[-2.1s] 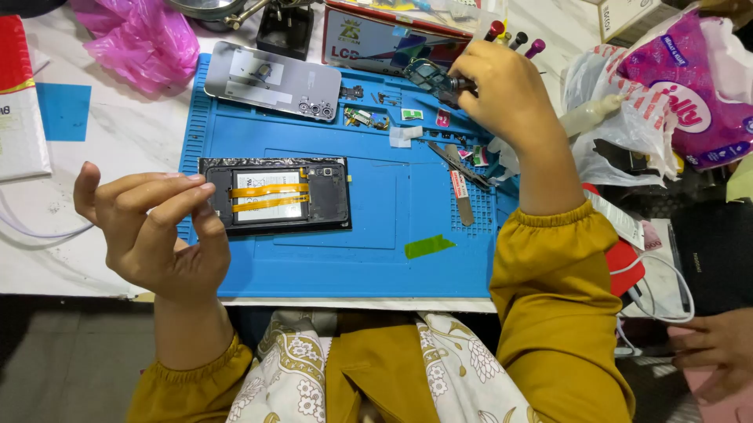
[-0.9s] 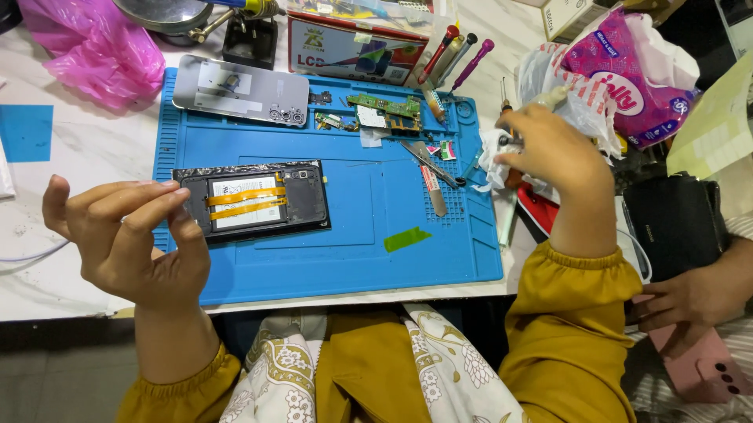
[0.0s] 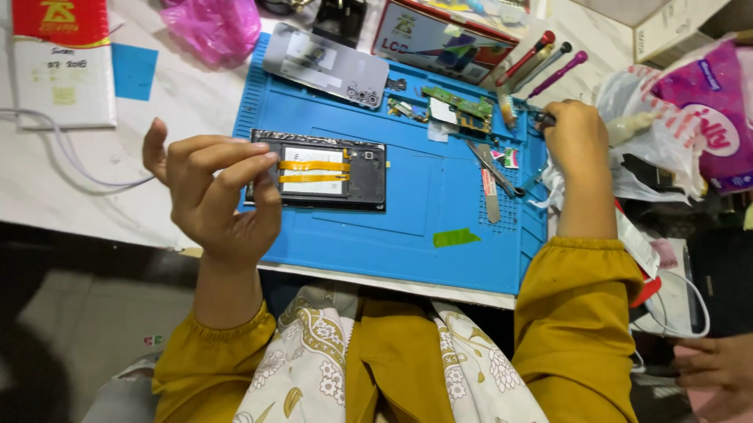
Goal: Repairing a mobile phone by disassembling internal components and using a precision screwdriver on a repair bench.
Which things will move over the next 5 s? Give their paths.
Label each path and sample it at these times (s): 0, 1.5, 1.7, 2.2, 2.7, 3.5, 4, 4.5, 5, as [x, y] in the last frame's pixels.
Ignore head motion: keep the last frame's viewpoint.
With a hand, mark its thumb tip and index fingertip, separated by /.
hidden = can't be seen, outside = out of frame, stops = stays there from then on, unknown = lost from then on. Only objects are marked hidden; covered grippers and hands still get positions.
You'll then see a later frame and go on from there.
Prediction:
gray precision screwdriver: [544, 119] [573, 109] [564, 111] [555, 114] [554, 116] [554, 134] [417, 207] [449, 206] [508, 287]
left hand: [259, 162]/[275, 162] [288, 177]/[292, 173] [290, 173]/[296, 167] [286, 171]/[299, 168] [284, 179]/[300, 177] [349, 190]/[359, 190] [376, 220]/[394, 223] [367, 192]/[365, 194] [353, 182]/[334, 178]
right hand: [552, 126]/[542, 117] [566, 114]/[568, 104] [558, 120]/[562, 112] [549, 122]/[556, 113] [548, 119]/[555, 119] [520, 133]/[520, 141] [391, 217]/[391, 222] [426, 249]/[440, 197] [513, 342]/[507, 250]

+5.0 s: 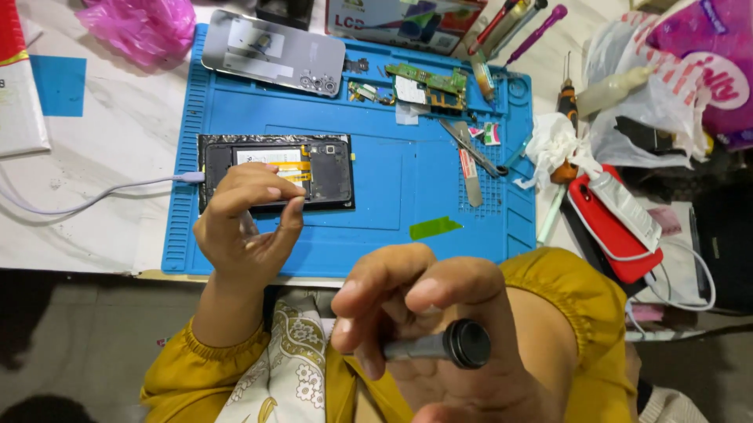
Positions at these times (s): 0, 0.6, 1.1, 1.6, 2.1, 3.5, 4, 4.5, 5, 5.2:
gray precision screwdriver: [426, 347] [378, 124] [410, 179] [395, 195] [389, 187] [372, 161] stops
left hand: [299, 198]/[274, 199] [295, 189]/[264, 183] [323, 191]/[305, 179] [330, 195]/[312, 179] [332, 195]/[318, 178] [310, 182]/[305, 186] [318, 177]/[311, 186] [319, 188]/[318, 192] stops
right hand: [430, 415]/[426, 300] [369, 117]/[370, 124] [387, 198]/[457, 176] [377, 209]/[442, 198] [369, 204]/[434, 181] [351, 177]/[383, 132] [352, 173]/[385, 128] [350, 174]/[378, 130] stops

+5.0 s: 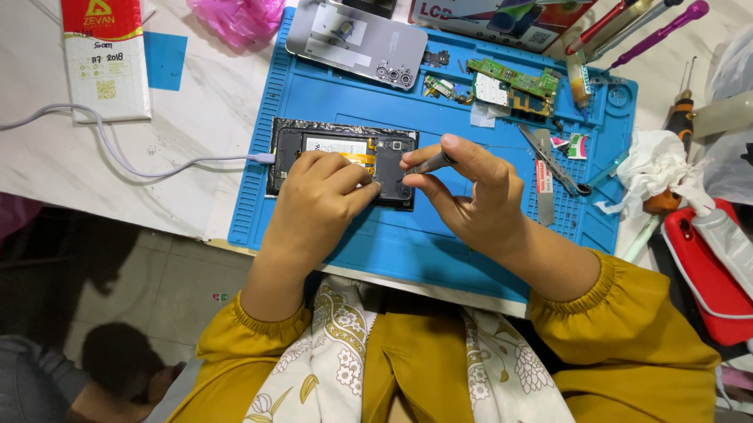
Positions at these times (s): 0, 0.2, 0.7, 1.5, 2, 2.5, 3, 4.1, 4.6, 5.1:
gray precision screwdriver: [431, 165] [429, 164] [418, 176] [400, 181] [398, 180] [400, 178] [398, 180] [388, 184] [382, 183] [365, 199]
left hand: [370, 184]/[373, 189] [369, 183]/[373, 189] [363, 176]/[368, 181] [367, 186]/[369, 191] [365, 184]/[366, 189] [357, 173]/[358, 182] [350, 162]/[353, 173] [348, 167]/[353, 176] [346, 168]/[353, 178] [338, 169]/[337, 176]
right hand: [408, 175]/[440, 135] [407, 177]/[440, 135] [399, 188]/[427, 153] [386, 189]/[407, 161] [386, 189]/[409, 161] [384, 186]/[408, 156] [385, 190]/[407, 158] [376, 194]/[392, 168] [367, 195]/[378, 169] [357, 200]/[359, 186]

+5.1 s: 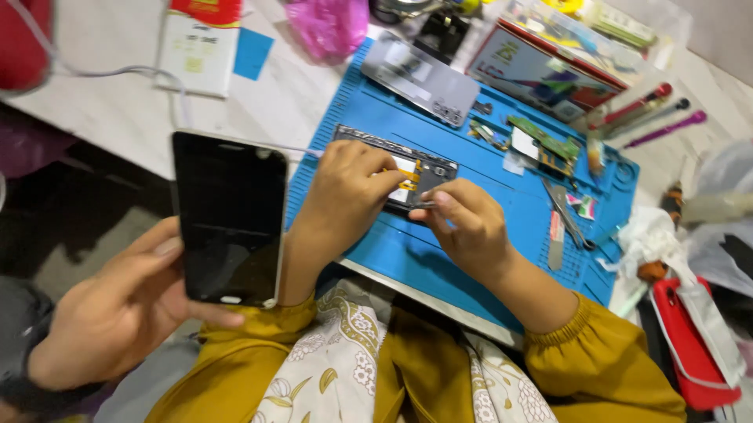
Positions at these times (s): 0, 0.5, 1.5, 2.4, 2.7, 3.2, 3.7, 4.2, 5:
gray precision screwdriver: [427, 204] [415, 233] [280, 287] [510, 191] [448, 195] [438, 192] [439, 197] [425, 200] [426, 204]
left hand: [398, 177]/[398, 182] [294, 130]/[348, 102] [187, 255]/[243, 240] [327, 162]/[368, 131] [404, 181]/[409, 177] [404, 179]/[410, 172] [401, 177]/[410, 168] [397, 172]/[404, 159] [395, 165]/[402, 152]
right hand: [414, 206]/[430, 191] [421, 230]/[406, 240] [247, 336]/[235, 265] [479, 192]/[471, 166] [433, 203]/[471, 172] [418, 200]/[451, 173] [414, 203]/[450, 176] [416, 204]/[432, 192] [424, 206]/[429, 200]

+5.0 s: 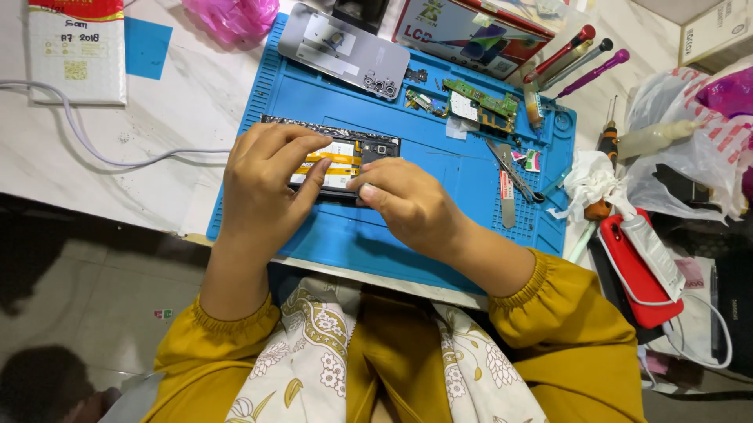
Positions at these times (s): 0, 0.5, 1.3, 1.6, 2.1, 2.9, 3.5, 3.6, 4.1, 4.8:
gray precision screwdriver: [362, 194] [371, 185] [374, 181] [371, 192] [381, 175] [629, 89] [636, 92] [632, 92] [630, 90] [561, 110]
left hand: [326, 156]/[330, 141] [324, 157]/[330, 140] [326, 157]/[331, 141] [325, 155]/[330, 142] [290, 199]/[275, 129] [287, 142]/[272, 120] [278, 132]/[273, 127] [278, 132]/[275, 125] [279, 131]/[275, 126] [315, 166]/[317, 158]
right hand: [362, 196]/[362, 191] [358, 197]/[374, 183] [355, 192]/[372, 173] [354, 202]/[376, 187] [368, 187]/[393, 156] [616, 90]/[672, 68] [613, 97]/[666, 75] [610, 98]/[665, 73] [607, 96]/[663, 70] [543, 111]/[611, 89]

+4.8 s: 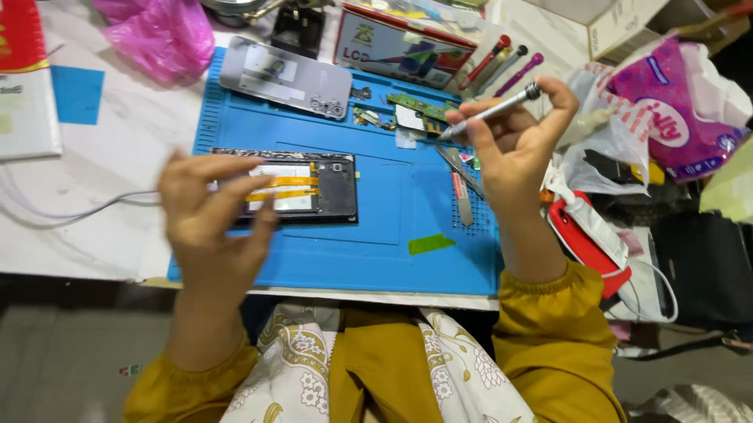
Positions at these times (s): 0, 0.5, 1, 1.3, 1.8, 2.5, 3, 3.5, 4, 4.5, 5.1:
gray precision screwdriver: [488, 113] [382, 168] [386, 185] [390, 183] [364, 169] [340, 177] [321, 202] [320, 199] [319, 203] [321, 194] [338, 194]
left hand: [269, 190]/[270, 182] [335, 213]/[328, 201] [340, 201]/[326, 204] [343, 205]/[329, 198] [288, 199]/[298, 207] [307, 204]/[301, 214] [303, 207]/[309, 207] [304, 207]/[307, 208] [303, 208]/[302, 214] [302, 208]/[310, 209] [276, 229]/[283, 141]
right hand: [473, 115]/[525, 90] [369, 190]/[414, 142] [368, 206]/[419, 174] [369, 204]/[423, 171] [352, 187]/[379, 153] [333, 198]/[349, 164] [332, 202]/[324, 194] [324, 198]/[331, 196] [319, 207]/[323, 199] [327, 195]/[331, 192] [329, 204]/[340, 184]

